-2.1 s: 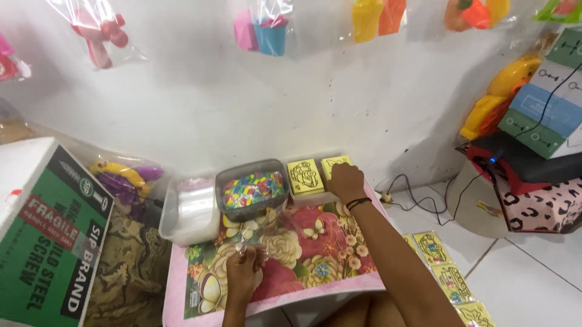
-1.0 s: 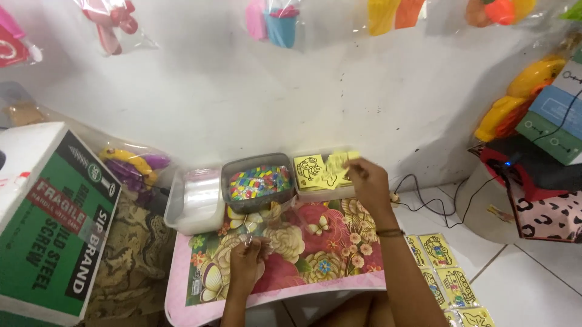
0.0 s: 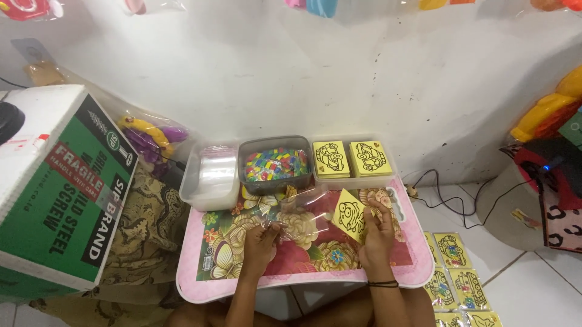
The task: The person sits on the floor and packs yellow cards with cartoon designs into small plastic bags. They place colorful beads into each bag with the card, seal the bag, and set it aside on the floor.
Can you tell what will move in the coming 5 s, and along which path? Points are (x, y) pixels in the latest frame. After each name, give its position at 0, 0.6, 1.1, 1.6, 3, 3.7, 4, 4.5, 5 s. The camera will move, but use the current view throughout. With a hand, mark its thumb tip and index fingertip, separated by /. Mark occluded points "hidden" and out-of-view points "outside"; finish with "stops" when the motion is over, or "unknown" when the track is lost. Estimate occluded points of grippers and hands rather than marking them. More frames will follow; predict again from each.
yellow card with fish drawing: (350, 215) (359, 203) (355, 206) (349, 210) (322, 219) (313, 223) (309, 223) (299, 227) (292, 226)
small clear plastic bag: (300, 214) (301, 212) (304, 212) (304, 212) (312, 221) (310, 223) (307, 223) stops
left hand: (278, 226)/(285, 228) (278, 225)/(286, 227) (282, 225)/(285, 237) (284, 226)/(288, 234) (288, 225)/(296, 231) (293, 234)/(293, 230) (291, 234)/(289, 226) (293, 235)/(288, 228) (282, 224)/(285, 225)
right hand: (367, 212)/(370, 201) (366, 219)/(386, 201) (365, 219)/(378, 200) (360, 219)/(371, 199) (342, 219)/(343, 215) (337, 220)/(336, 216) (335, 224)/(333, 217) (330, 230)/(325, 223) (336, 223)/(331, 227)

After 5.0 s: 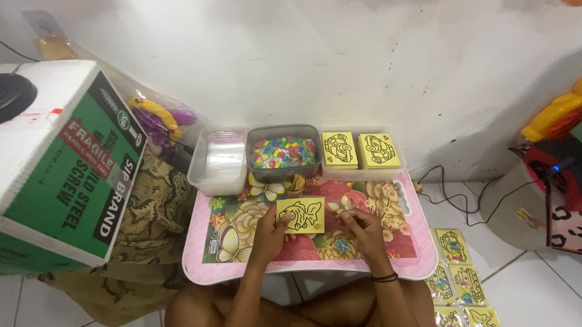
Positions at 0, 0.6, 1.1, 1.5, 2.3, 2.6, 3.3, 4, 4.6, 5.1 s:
right hand: (344, 214)/(339, 218) (312, 177)/(301, 180) (303, 186)/(290, 184) (302, 192)/(294, 189) (297, 187)/(296, 187) (330, 179)/(332, 177) (353, 212)/(352, 210) (356, 222)/(360, 207) (358, 217)/(356, 214) (355, 220)/(354, 217)

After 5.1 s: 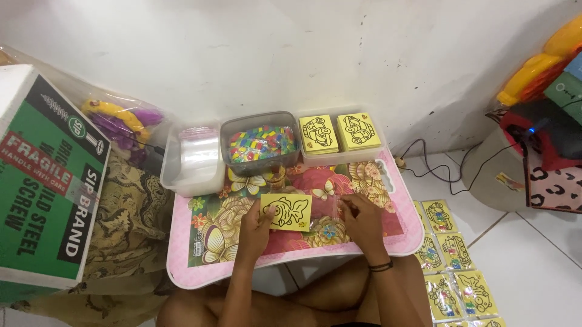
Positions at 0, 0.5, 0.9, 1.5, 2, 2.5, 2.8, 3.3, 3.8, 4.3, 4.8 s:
right hand: (339, 205)/(338, 201) (343, 203)/(348, 190) (348, 202)/(345, 193) (347, 202)/(345, 199) (349, 203)/(346, 197) (318, 216)/(320, 209) (297, 216)/(301, 212) (304, 210)/(304, 206) (301, 214)/(298, 206) (302, 215)/(296, 206) (295, 220)/(288, 214)

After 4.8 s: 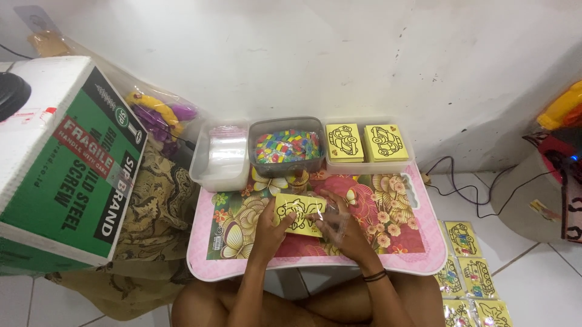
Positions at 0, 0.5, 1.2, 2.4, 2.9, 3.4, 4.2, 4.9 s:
yellow card with fish drawing: (299, 214) (289, 208) (277, 203) (281, 203) (282, 203) (285, 207) (295, 211) (303, 220)
small clear plastic bag: (310, 216) (301, 207) (285, 200) (289, 200) (290, 202) (295, 207) (306, 210) (313, 219)
small packet of colorful beads: hidden hidden hidden (288, 147) (291, 141) (339, 196) (311, 206) (304, 212)
left hand: (293, 213)/(290, 202) (284, 209)/(281, 196) (271, 205)/(266, 192) (272, 204)/(270, 193) (273, 205)/(270, 192) (276, 208)/(273, 194) (289, 213)/(285, 201) (300, 226)/(297, 214)
right hand: (315, 225)/(308, 218) (350, 202)/(341, 194) (293, 150)/(292, 150) (282, 150)/(288, 154) (298, 144)/(295, 138) (350, 196)/(355, 193) (324, 205)/(335, 194) (313, 214)/(321, 209)

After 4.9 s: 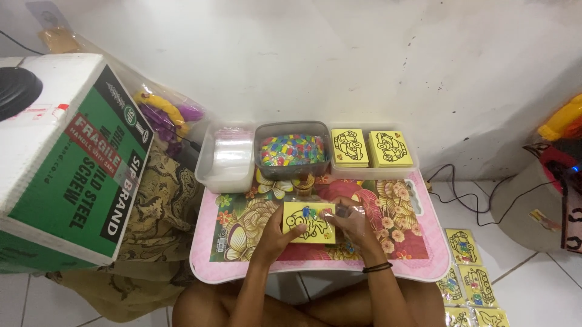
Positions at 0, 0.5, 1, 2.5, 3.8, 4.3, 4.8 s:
yellow card with fish drawing: (309, 223) (312, 229) (309, 227) (297, 216) (308, 212) (303, 209) (302, 209)
small clear plastic bag: (319, 222) (319, 228) (317, 226) (306, 212) (308, 202) (301, 199) (300, 200)
small packet of colorful beads: (310, 214) (312, 217) (303, 216) (286, 208) (308, 220) (302, 216) (302, 215)
left hand: (306, 228)/(303, 217) (306, 219)/(305, 228) (305, 221)/(303, 228) (287, 207)/(288, 216) (308, 219)/(302, 199) (303, 214)/(297, 203) (301, 217)/(292, 195)
right hand: (319, 217)/(327, 212) (317, 220)/(320, 219) (316, 220)/(323, 218) (341, 161)/(339, 153) (324, 215)/(322, 208) (325, 227)/(320, 205) (320, 227)/(317, 204)

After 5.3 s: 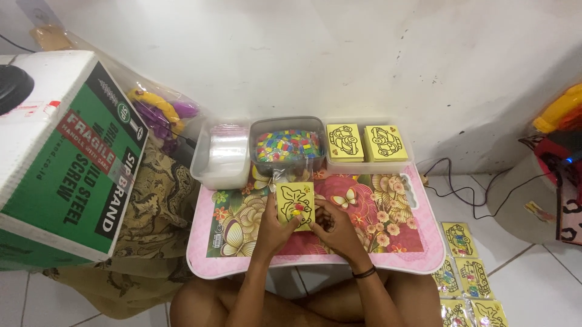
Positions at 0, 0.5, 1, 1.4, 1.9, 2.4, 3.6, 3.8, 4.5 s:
yellow card with fish drawing: (296, 206) (299, 210) (303, 218) (298, 216) (301, 217) (301, 216) (309, 225) (312, 225) (314, 221)
small clear plastic bag: (295, 197) (299, 201) (301, 207) (298, 205) (300, 206) (300, 207) (309, 222) (312, 223) (314, 219)
small packet of colorful beads: (297, 212) (302, 215) (302, 227) (299, 225) (301, 226) (302, 225) (309, 234) (313, 234) (314, 230)
left hand: (300, 218)/(285, 191) (307, 222)/(292, 197) (297, 215)/(298, 211) (298, 210)/(298, 209) (298, 210)/(298, 208) (297, 210)/(299, 204) (290, 207)/(288, 198) (291, 207)/(294, 207) (296, 208)/(294, 209)
right hand: (312, 225)/(309, 201) (306, 223)/(313, 196) (319, 215)/(334, 181) (317, 217)/(324, 189) (320, 215)/(328, 188) (324, 215)/(331, 188) (328, 210)/(323, 208) (328, 209)/(324, 208) (329, 206)/(325, 204)

